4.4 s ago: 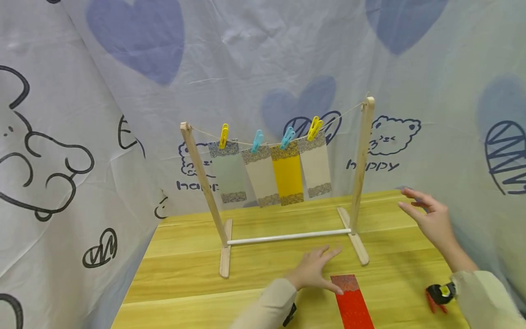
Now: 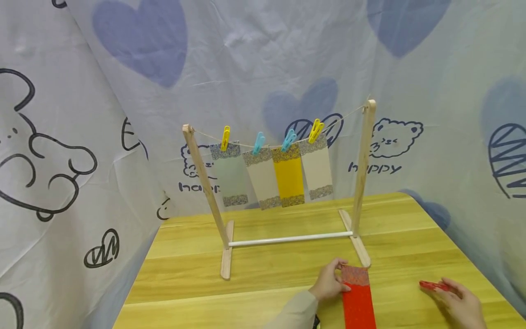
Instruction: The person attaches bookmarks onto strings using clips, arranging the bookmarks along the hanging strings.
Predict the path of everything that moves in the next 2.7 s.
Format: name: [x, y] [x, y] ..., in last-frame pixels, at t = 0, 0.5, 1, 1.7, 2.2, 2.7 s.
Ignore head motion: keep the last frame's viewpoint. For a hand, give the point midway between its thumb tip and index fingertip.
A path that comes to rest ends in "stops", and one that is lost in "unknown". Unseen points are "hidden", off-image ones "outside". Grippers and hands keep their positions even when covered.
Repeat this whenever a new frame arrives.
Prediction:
red bookmark: [358, 302] [358, 295] [356, 271] [353, 224] [347, 198] hidden
red clothespin: [434, 287] [433, 262] [433, 231] [432, 173] [416, 128] hidden
left hand: [343, 271] [342, 256] [339, 229] [335, 188] [326, 165] unknown
right hand: [423, 274] [430, 253] [432, 225] [430, 172] [414, 128] unknown

